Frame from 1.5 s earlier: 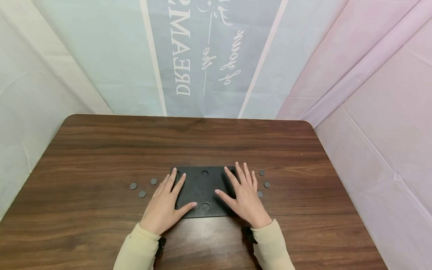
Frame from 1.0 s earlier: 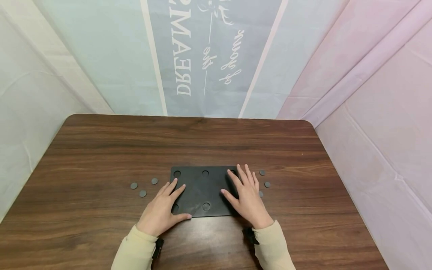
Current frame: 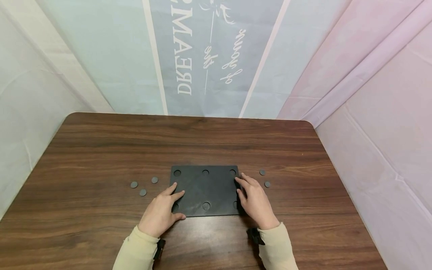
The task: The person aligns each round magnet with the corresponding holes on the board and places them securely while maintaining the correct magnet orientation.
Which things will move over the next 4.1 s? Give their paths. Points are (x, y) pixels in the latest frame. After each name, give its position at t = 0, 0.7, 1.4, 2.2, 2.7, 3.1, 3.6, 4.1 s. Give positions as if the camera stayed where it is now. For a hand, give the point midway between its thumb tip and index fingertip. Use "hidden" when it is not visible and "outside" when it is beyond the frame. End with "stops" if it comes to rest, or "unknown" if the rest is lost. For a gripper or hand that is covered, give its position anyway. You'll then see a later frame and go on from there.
round dark gray magnet: (261, 194) (261, 194) (261, 194) (259, 192) (256, 193) (255, 193) (252, 193) (249, 192)
right hand: (240, 187) (251, 188) (260, 193) (261, 196) (260, 195) (258, 196) (255, 196) (251, 196)

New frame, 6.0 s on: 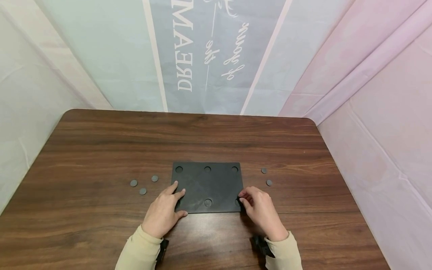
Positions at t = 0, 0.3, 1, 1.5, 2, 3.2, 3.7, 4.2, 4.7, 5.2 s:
right hand: (243, 202) (243, 203) (242, 203) (242, 204) (242, 204) (243, 200) (249, 194) (251, 191) (258, 187) (261, 188)

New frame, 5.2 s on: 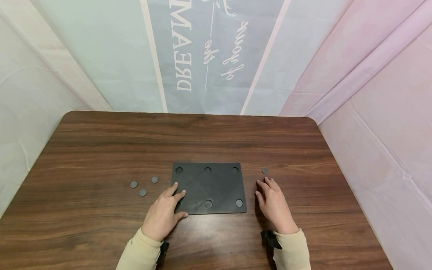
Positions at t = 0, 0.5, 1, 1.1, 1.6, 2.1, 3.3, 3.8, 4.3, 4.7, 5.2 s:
round dark gray magnet: (268, 185) (266, 187) (264, 188) (264, 188) (264, 189) (262, 190) (256, 184) (251, 180) (246, 176) (243, 174) (239, 171)
right hand: (262, 188) (264, 188) (266, 189) (266, 190) (268, 192) (266, 193) (261, 186) (256, 181) (250, 178) (247, 175) (243, 172)

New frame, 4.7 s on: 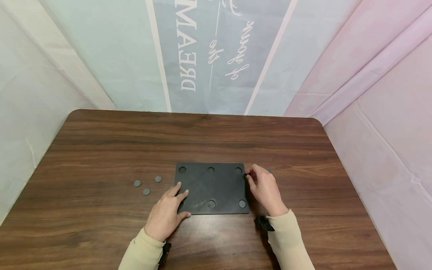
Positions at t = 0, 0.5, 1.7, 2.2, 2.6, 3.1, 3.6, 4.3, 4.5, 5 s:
round dark gray magnet: (246, 175) (243, 171) (239, 171) stops
right hand: (250, 176) (246, 173) (244, 171) (243, 170) (243, 170) (242, 170) (242, 170) (243, 171) (244, 170) (248, 171)

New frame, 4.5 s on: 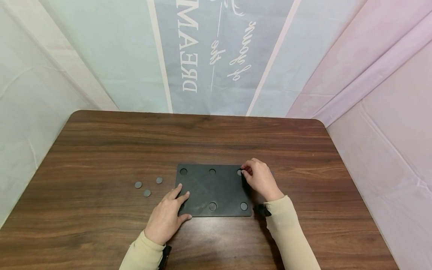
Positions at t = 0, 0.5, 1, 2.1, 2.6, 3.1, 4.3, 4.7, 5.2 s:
round dark gray magnet: hidden hidden hidden hidden (268, 176) (266, 176) (263, 176) (261, 175) (257, 174)
right hand: (245, 172) (249, 173) (255, 172) (267, 176) (269, 176) (269, 177) (267, 179) (265, 177) (261, 176)

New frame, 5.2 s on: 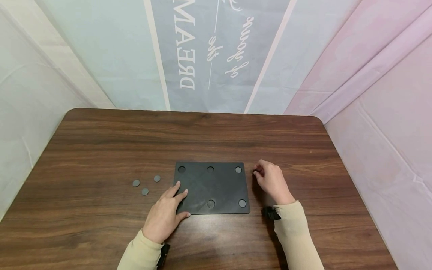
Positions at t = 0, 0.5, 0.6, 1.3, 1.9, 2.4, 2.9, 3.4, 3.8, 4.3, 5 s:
round dark gray magnet: (255, 171) (250, 170) (248, 170) (239, 169) (232, 168) (225, 168) (220, 168) (215, 169) (211, 169) stops
right hand: (260, 173) (254, 172) (252, 172) (242, 171) (235, 170) (229, 170) (223, 170) (219, 170) (215, 170) stops

